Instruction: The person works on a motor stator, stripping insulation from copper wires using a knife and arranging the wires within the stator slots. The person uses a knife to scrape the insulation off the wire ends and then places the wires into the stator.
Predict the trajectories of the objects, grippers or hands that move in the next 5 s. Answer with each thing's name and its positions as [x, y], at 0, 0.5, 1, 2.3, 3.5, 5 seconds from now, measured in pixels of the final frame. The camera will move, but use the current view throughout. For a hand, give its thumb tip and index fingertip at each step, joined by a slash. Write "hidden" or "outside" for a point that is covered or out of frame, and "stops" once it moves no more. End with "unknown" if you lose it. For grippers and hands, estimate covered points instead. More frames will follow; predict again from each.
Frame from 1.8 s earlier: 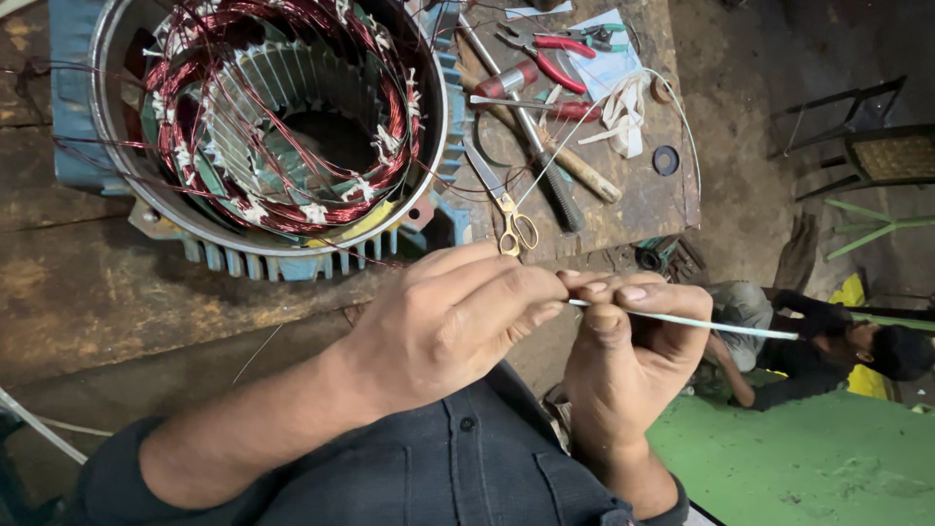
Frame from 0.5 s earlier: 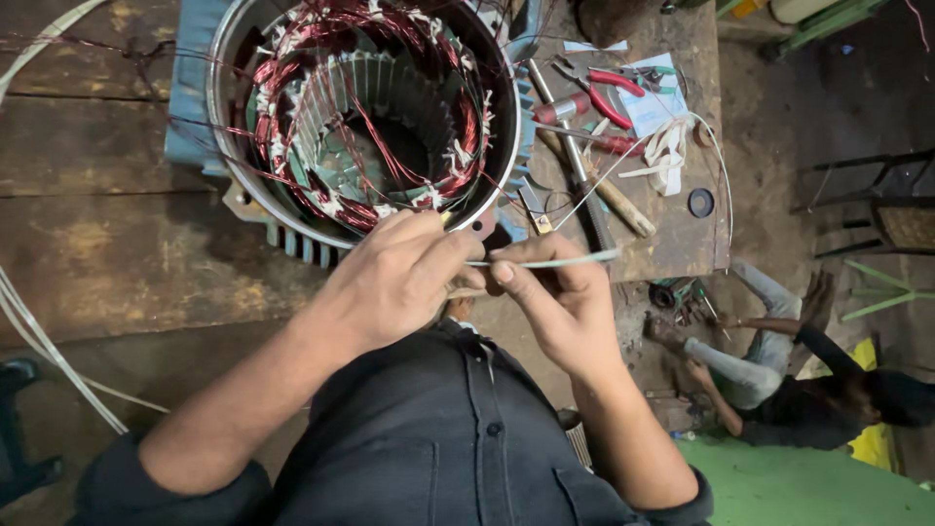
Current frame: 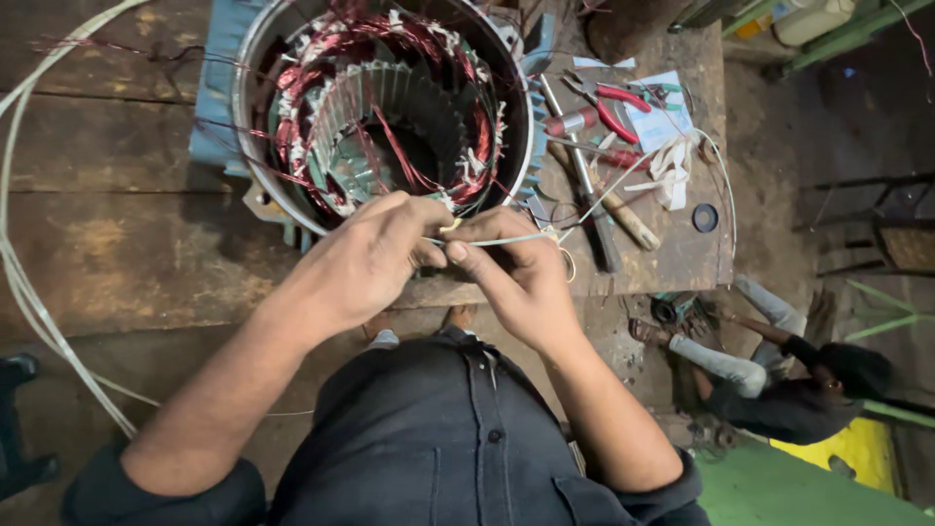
short bluish-white sleeve: [494, 241] [410, 302] [415, 274] [420, 252] stops
long thin cream sleeving: [7, 219] [7, 219] [7, 219] outside [447, 303] [756, 294]
copper wire lead: [427, 240] [463, 367] [455, 327] hidden [536, 322] [536, 322]
left hand: [421, 245]/[447, 222] [442, 337]/[456, 318] [405, 254]/[404, 242] [61, 330]/[19, 344] [120, 199]/[120, 200] [672, 289]/[675, 272]
right hand: [456, 253]/[456, 249] [500, 379]/[493, 360] [524, 376]/[511, 360] [517, 339]/[512, 323] [707, 341]/[695, 341] [625, 324]/[643, 318]

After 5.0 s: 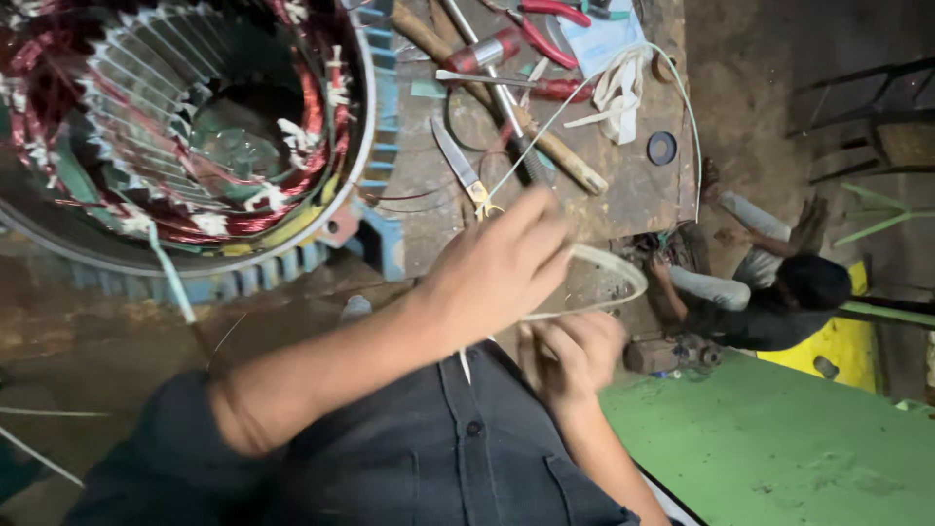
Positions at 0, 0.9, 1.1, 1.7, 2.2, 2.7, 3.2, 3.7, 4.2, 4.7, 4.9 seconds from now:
brass-handled scissors: [476, 191] [570, 263] [568, 260] [498, 262] [502, 225] [486, 216] stops
short thin cream sleeve: hidden hidden hidden hidden hidden [604, 290] [855, 359] [774, 361] [749, 353] [759, 375] [757, 376]
long thin cream sleeving: [631, 278] outside outside [559, 43] [623, 47] stops
copper wire lead: [409, 194] [409, 194] [409, 194] [409, 194] [409, 194] [426, 213] [445, 234] [445, 251] stops
left hand: [559, 264]/[564, 242] [505, 110]/[498, 108] [465, 180]/[461, 182] [456, 233]/[460, 229] [573, 320]/[575, 305] [382, 192]/[372, 176] [584, 353]/[587, 342] [605, 382]/[680, 352] [610, 389]/[676, 364] [600, 380]/[667, 367] [605, 377]/[656, 363]
right hand: [516, 306]/[530, 300] [558, 281]/[563, 290] [561, 279]/[577, 294] [496, 304]/[533, 301] [541, 261]/[520, 277] [608, 311]/[607, 313] [797, 363]/[776, 355] [733, 370]/[747, 352] [722, 369]/[728, 347] [709, 374]/[725, 360] [697, 376]/[718, 362]

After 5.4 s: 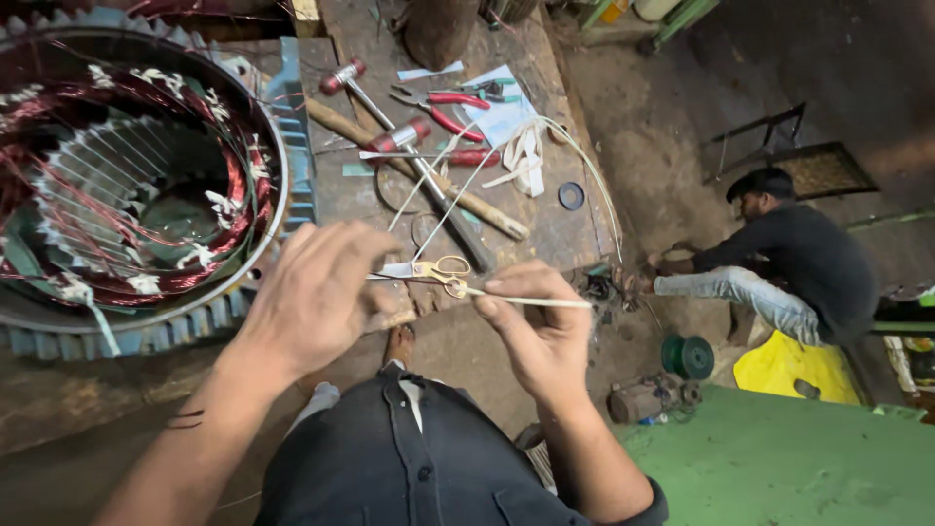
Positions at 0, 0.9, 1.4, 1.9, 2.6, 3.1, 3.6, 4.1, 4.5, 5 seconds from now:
brass-handled scissors: [421, 270] [421, 270] [421, 270] [421, 267] [379, 353] [179, 423] outside outside outside [9, 372]
short thin cream sleeve: [533, 301] [269, 235] [283, 231] [260, 217] stops
short thick yellowish sleeve: hidden hidden hidden hidden hidden hidden hidden outside outside [92, 517]
copper wire lead: [183, 419] [183, 419] [183, 419] [183, 419] [183, 419] [183, 419] [183, 419] [183, 419] [183, 419] [231, 430]
copper wire lead: [409, 281] [300, 351] [422, 277] [415, 301] stops
left hand: [413, 296]/[411, 244] [249, 250]/[248, 222] [274, 266]/[264, 233] [273, 383]/[264, 373] outside outside outside outside outside [53, 484]/[101, 466]
right hand: [469, 302]/[480, 291] [394, 395]/[386, 383] [429, 316]/[432, 278] [433, 282]/[421, 252] [384, 396]/[380, 387] [117, 517]/[149, 495] outside outside outside outside/[76, 520]

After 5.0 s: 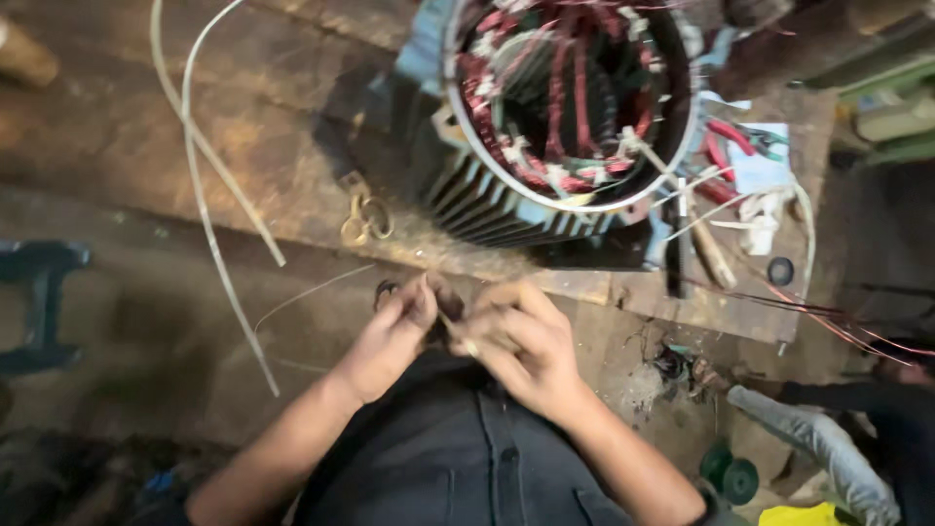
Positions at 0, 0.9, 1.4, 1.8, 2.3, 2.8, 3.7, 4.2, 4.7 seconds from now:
short bluish-white sleeve: [567, 207] [567, 207] [567, 207] [567, 207] [567, 207] [570, 204] [577, 197] [606, 192] [606, 192]
short thick yellowish sleeve: [456, 333] [876, 451] [846, 450] [819, 446] [653, 293] [568, 193] [557, 161] [564, 165] [564, 165]
long thin cream sleeving: [829, 194] [829, 194] [829, 194] [829, 194] [829, 194] [829, 194] [829, 194] [829, 145] [810, 158]
long thin white sleeving: [793, 188] [793, 188] [793, 188] [793, 188] [793, 188] [793, 188] [793, 188] [784, 154] [775, 153]
copper wire lead: [667, 285] [771, 393] [765, 406] [756, 396] [753, 341] [697, 253] [723, 221] stops
left hand: [430, 293]/[449, 297] [764, 405]/[784, 362] [752, 421]/[761, 377] [745, 424]/[762, 370] [496, 237]/[487, 187] [526, 229]/[536, 197] [514, 190]/[525, 170] [429, 303]/[422, 294] [490, 308]/[483, 298]
right hand: [468, 341]/[468, 330] [832, 431]/[861, 436] [810, 431]/[842, 439] [765, 415]/[803, 424] [622, 286]/[637, 273] [544, 197]/[567, 179] [792, 181]/[796, 180] [747, 152]/[759, 141] [732, 175]/[746, 158]

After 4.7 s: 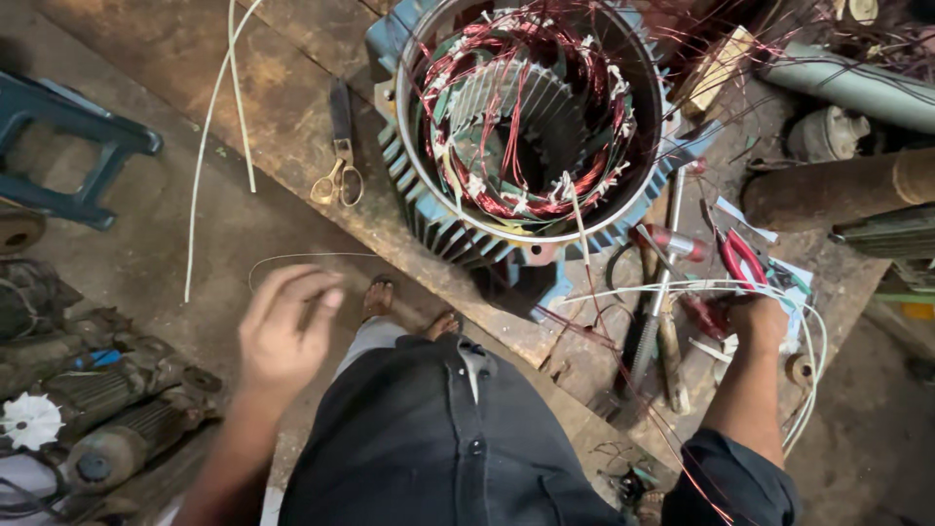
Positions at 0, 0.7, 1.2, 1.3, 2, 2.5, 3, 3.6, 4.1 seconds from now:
long thin cream sleeving: [752, 286] [759, 286] [754, 287] [755, 286] [773, 296] [763, 283] [771, 283] [804, 268] [751, 267]
long thin white sleeving: [774, 294] [778, 296] [778, 296] [775, 294] [796, 306] [785, 291] [796, 286] [834, 273] [769, 268]
thin dark knife: hidden hidden hidden hidden hidden hidden hidden [823, 276] [541, 400]
copper wire lead: [494, 251] [494, 251] [497, 288] [490, 270] [446, 284] [500, 322] [457, 328] [472, 267] [517, 307]
left hand: [342, 289]/[336, 275] [461, 268]/[422, 249] [519, 311]/[477, 284] [530, 316]/[496, 280] [430, 350]/[414, 325] [437, 353]/[416, 334] [413, 342]/[400, 327] [444, 291]/[423, 268] [479, 280]/[488, 255]
right hand: [709, 294]/[732, 283] [716, 276]/[730, 283] [731, 271]/[741, 271] [733, 272]/[751, 266] [746, 276]/[763, 262] [719, 255]/[739, 254] [714, 256]/[735, 257] [777, 270]/[792, 259] [547, 416]/[553, 408]

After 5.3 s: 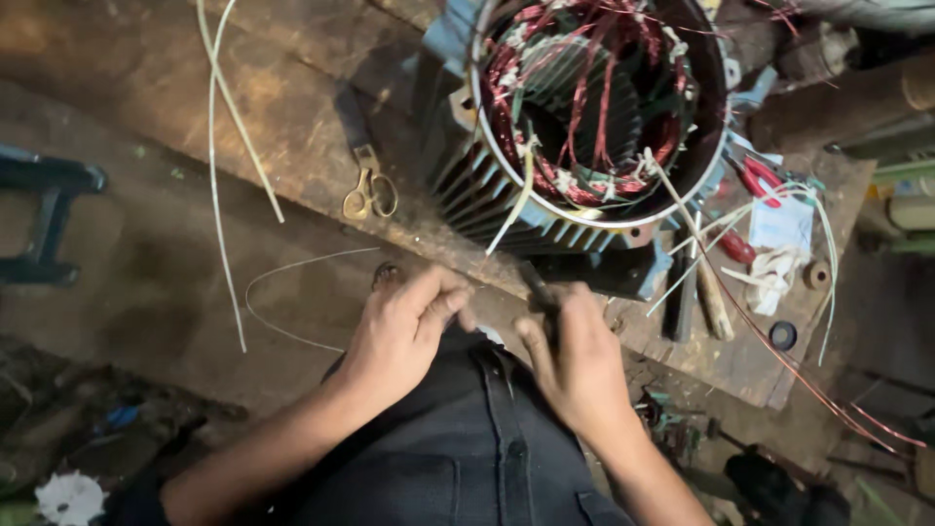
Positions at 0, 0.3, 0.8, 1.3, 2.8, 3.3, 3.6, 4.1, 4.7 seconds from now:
thin dark knife: [536, 285] [484, 277] [475, 306] [484, 284] [525, 234] [489, 243] [482, 300] [544, 221] [479, 303]
copper wire lead: [470, 285] [463, 284] [476, 300] [480, 313] [468, 270] [468, 291] [472, 287] [448, 276] [463, 295]
left hand: [462, 289]/[462, 298] [447, 318]/[448, 320] [458, 332]/[462, 336] [475, 346]/[472, 349] [477, 340]/[477, 309] [447, 357]/[447, 322] [452, 356]/[444, 329] [461, 317]/[459, 303] [444, 361]/[450, 326]
right hand: [514, 327]/[534, 303] [495, 294]/[502, 281] [503, 310]/[515, 303] [513, 296]/[525, 290] [526, 291]/[534, 277] [504, 296]/[520, 288] [496, 303]/[512, 295] [537, 271]/[547, 262] [480, 302]/[502, 295]

